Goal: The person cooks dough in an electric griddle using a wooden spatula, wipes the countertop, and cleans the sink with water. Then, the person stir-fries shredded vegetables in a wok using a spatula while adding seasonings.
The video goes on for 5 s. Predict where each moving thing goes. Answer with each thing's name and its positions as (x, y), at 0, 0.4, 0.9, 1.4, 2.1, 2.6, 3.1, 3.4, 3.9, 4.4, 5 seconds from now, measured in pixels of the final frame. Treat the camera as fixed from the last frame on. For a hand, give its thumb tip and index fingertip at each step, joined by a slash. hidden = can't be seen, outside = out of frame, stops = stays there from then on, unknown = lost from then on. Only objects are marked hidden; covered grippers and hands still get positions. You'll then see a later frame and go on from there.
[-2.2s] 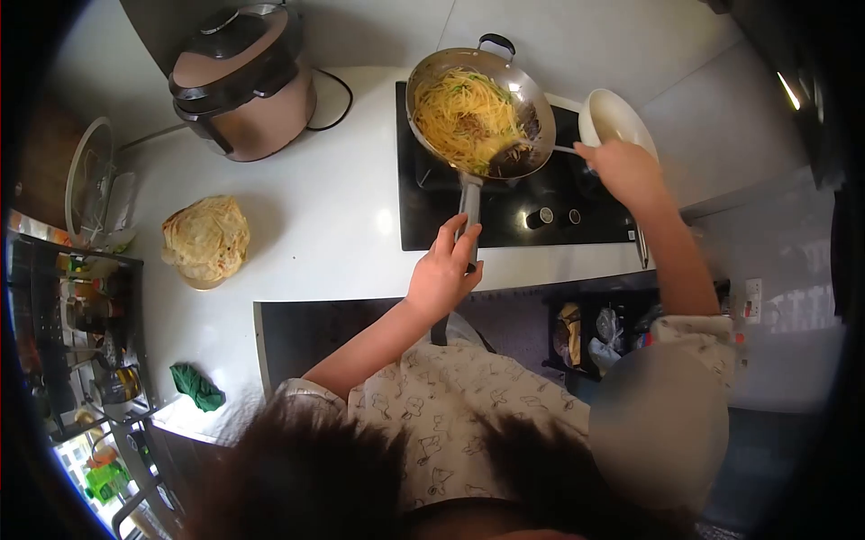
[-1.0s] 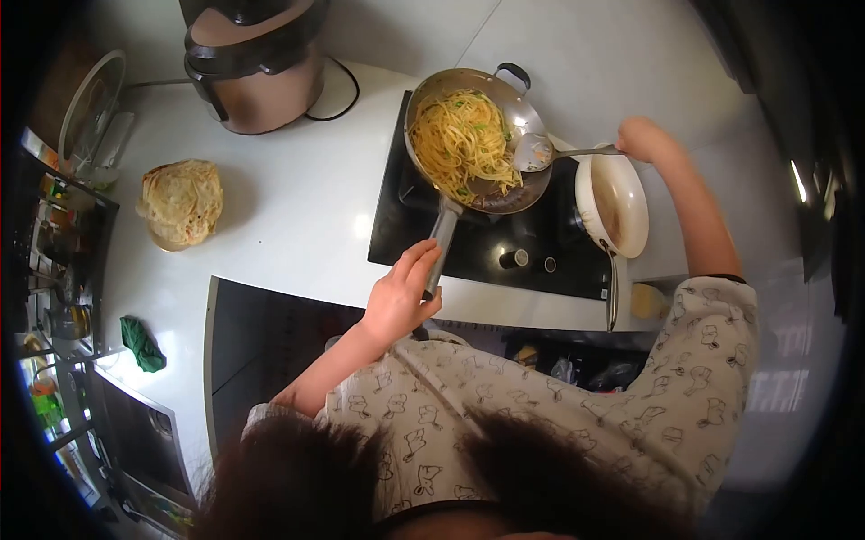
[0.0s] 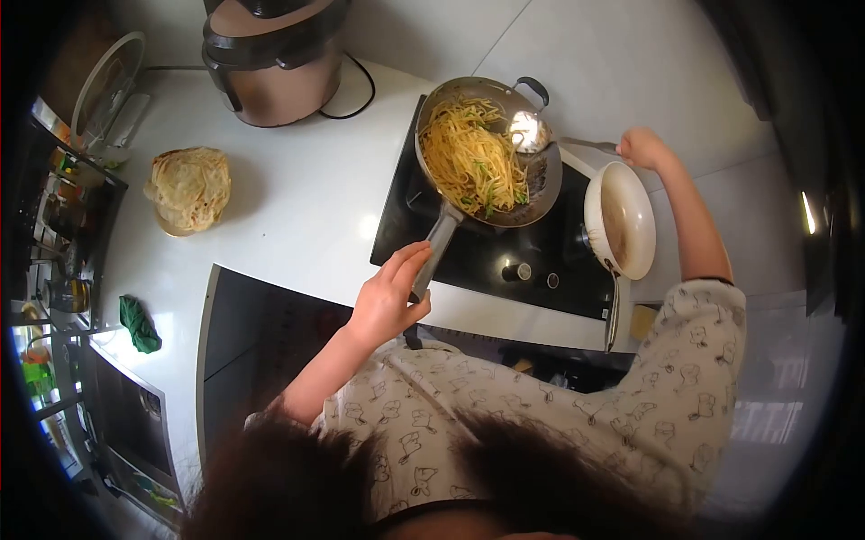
metal spatula: (562, 140) (520, 131) (501, 130) (531, 212) (543, 136) (522, 153) (538, 174) (571, 178) (555, 180) (525, 176) (523, 176)
steel wok: (488, 153) (493, 155) (494, 156) (498, 159) (495, 156) (499, 157) (495, 155) (492, 155) (493, 157) (498, 163) (513, 168)
shredded vegetables: (470, 157) (475, 165) (479, 173) (489, 180) (477, 155) (487, 180) (473, 156) (477, 151) (474, 149) (478, 145) (497, 156)
right hand: (616, 152)/(625, 155) (594, 153)/(592, 146) (584, 147)/(566, 134) (618, 256)/(593, 219) (600, 158)/(606, 161) (601, 179)/(593, 170) (607, 216)/(597, 198) (637, 187)/(626, 168) (626, 196)/(625, 186) (606, 191)/(616, 188) (596, 143)/(581, 136)

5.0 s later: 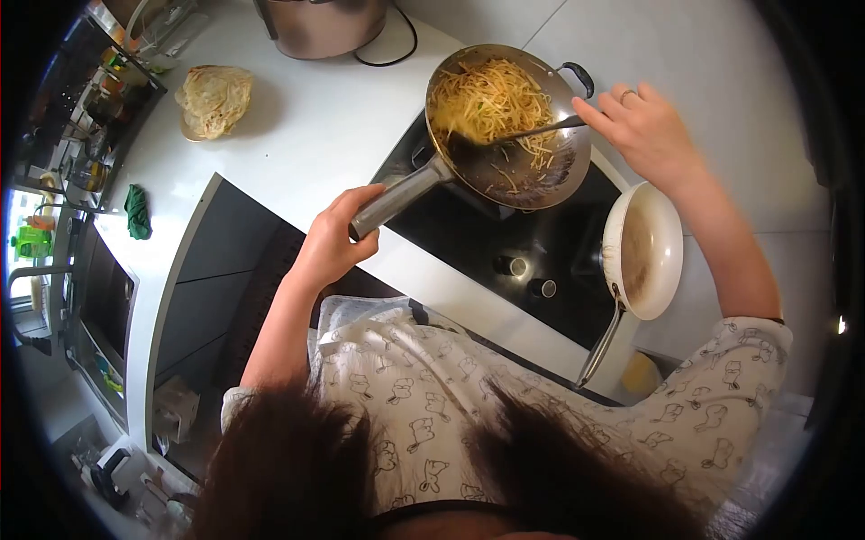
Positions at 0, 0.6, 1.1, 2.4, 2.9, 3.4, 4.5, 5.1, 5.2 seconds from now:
metal spatula: (516, 136) (512, 127) (514, 86) (528, 187) (593, 149) (570, 94) (598, 152) (545, 99) (544, 117)
steel wok: (508, 127) (517, 128) (520, 127) (489, 109) (490, 111) (477, 105) (489, 109) stops
shredded vegetables: (491, 108) (505, 113) (517, 121) (465, 102) (468, 107) (456, 107) (471, 103) (463, 113) (449, 115)
right hand: (613, 118)/(594, 103) (599, 112)/(590, 99) (590, 96)/(582, 76) (568, 268)/(585, 269) (654, 199)/(657, 212) (630, 130)/(635, 133) (651, 191)/(654, 202) (596, 136)/(598, 134) (601, 173)/(600, 160)

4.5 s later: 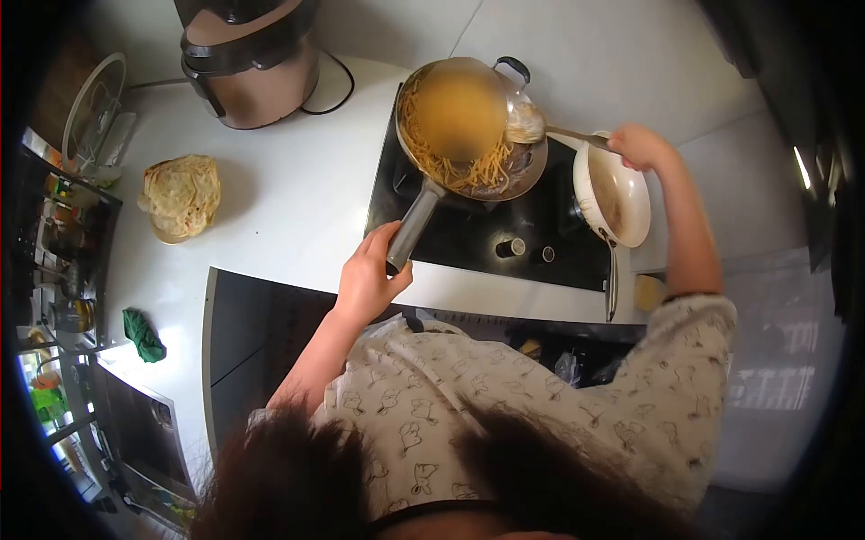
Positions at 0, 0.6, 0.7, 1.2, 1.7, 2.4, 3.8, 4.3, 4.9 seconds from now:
metal spatula: (557, 131) (507, 103) (517, 122) (528, 146) (527, 152) (508, 135) (516, 185) (545, 125) (522, 167)
shredded vegetables: (456, 128) (451, 139) (452, 147) (457, 133) (456, 134) (452, 135) (456, 148) (459, 122) (447, 154)
right hand: (610, 147)/(614, 155) (558, 122)/(557, 118) (577, 153)/(570, 143) (584, 188)/(566, 162) (576, 206)/(564, 186) (584, 171)/(572, 160) (597, 228)/(576, 203) (589, 137)/(584, 147) (610, 229)/(586, 198)

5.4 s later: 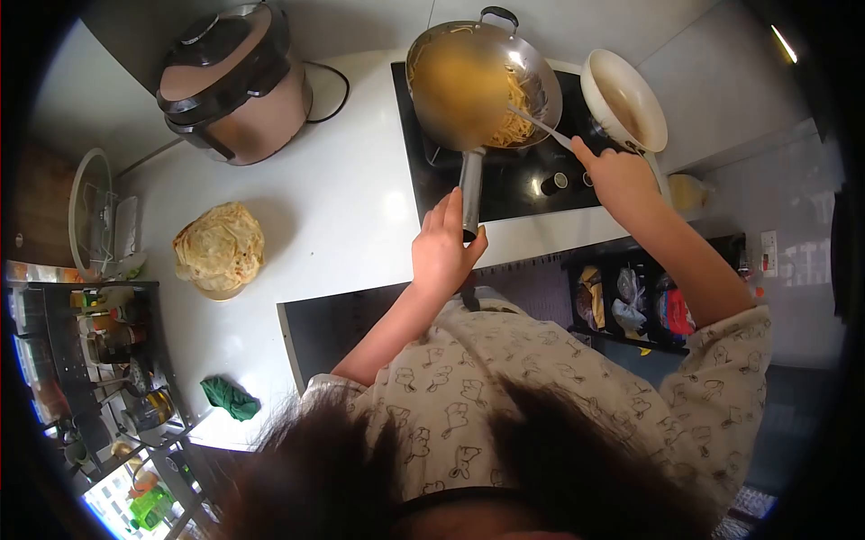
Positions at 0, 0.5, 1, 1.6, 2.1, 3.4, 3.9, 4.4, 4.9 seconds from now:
metal spatula: (538, 124) (507, 103) (514, 87) (514, 87) (508, 89) (531, 64) (510, 68) (521, 87) (505, 116)
left hand: (478, 229)/(457, 192) (477, 229)/(455, 191) (477, 230)/(455, 191) (476, 231)/(453, 190) (482, 231)/(459, 188) (493, 238)/(467, 195) (492, 237)/(467, 194) (492, 239)/(469, 194) (479, 247)/(469, 200)
right hand: (600, 166)/(578, 139) (572, 156)/(551, 130) (546, 123)/(541, 115) (564, 130)/(554, 110) (567, 126)/(563, 117) (573, 70)/(579, 73) (585, 81)/(571, 71) (589, 132)/(578, 114) (549, 175)/(548, 163)

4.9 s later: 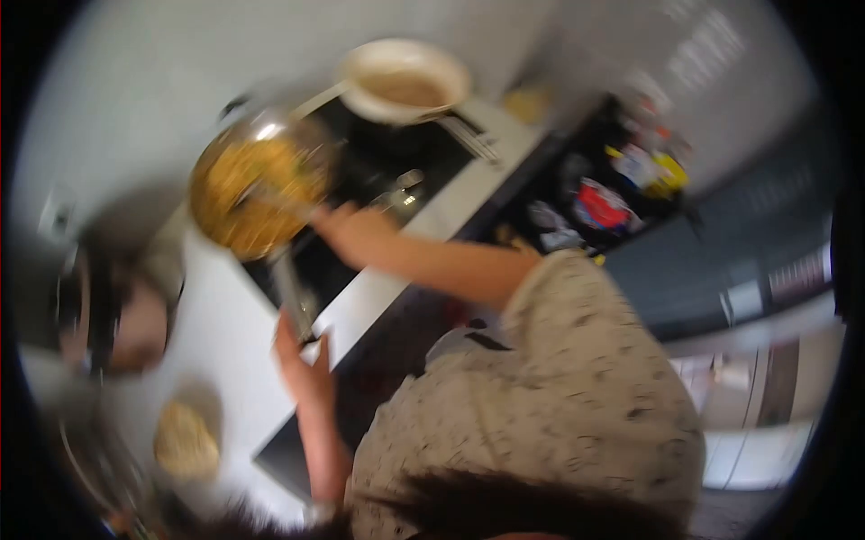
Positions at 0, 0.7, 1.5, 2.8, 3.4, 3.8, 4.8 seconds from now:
metal spatula: (278, 201) (312, 201) stops
white and blue salt bag: (632, 165) (632, 165) (662, 144) (641, 170) stops
yellow seasoning pouch: (665, 173) (665, 173) (665, 173) (647, 145) (532, 85) (432, 100) (355, 21)
small white screw cap: hidden hidden hidden (645, 124) (457, 64) (357, 164) (232, 98)
left hand: (322, 336)/(281, 310) (585, 168)/(573, 142) (612, 196)/(611, 177) (656, 143)/(639, 101) (552, 115)/(509, 98) (393, 145)/(334, 137) (223, 82)/(246, 103)
right hand: (334, 232)/(332, 217) (667, 176)/(667, 179) (688, 141)/(683, 138) (686, 141)/(685, 135) (571, 168)/(536, 148) (512, 149)/(475, 132) (430, 51)/(415, 30)

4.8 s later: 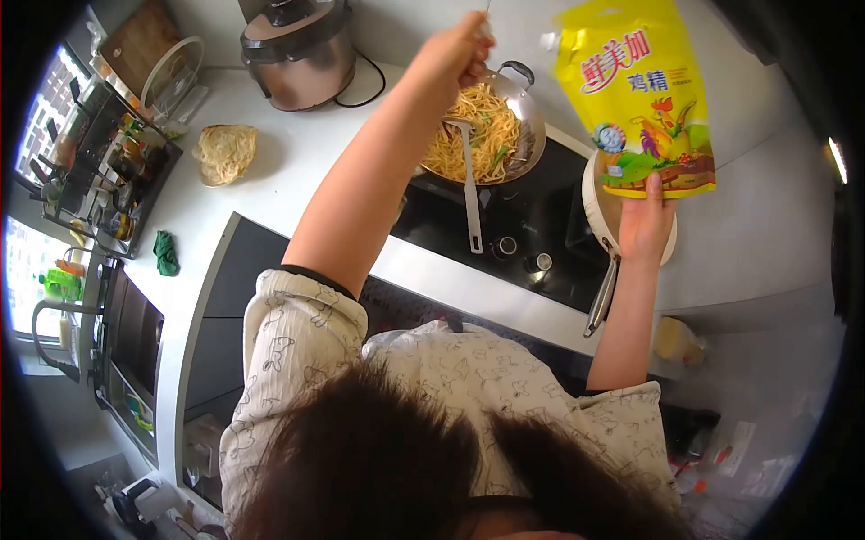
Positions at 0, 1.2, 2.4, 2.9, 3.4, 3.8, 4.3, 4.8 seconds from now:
yellow seasoning pouch: (638, 97) (526, 76) (591, 140) (579, 126) (705, 255) (718, 498) outside outside
small white screw cap: (484, 27) (370, 58) (408, 62) (495, 32) (693, 158) (747, 471) (683, 528) (655, 532)
left hand: (487, 11)/(491, 42) (370, 54)/(381, 51) (408, 55)/(412, 65) (500, 25)/(496, 39) (699, 160)/(691, 157) (750, 481)/(759, 459) (676, 534)/(682, 528) (651, 539)/(663, 533)
right hand: (655, 172)/(667, 150) (557, 119)/(569, 100) (613, 186)/(633, 173) (583, 186)/(576, 170) (673, 334)/(677, 304) (673, 503)/(681, 487) (632, 531)/(635, 517) outside/(657, 539)

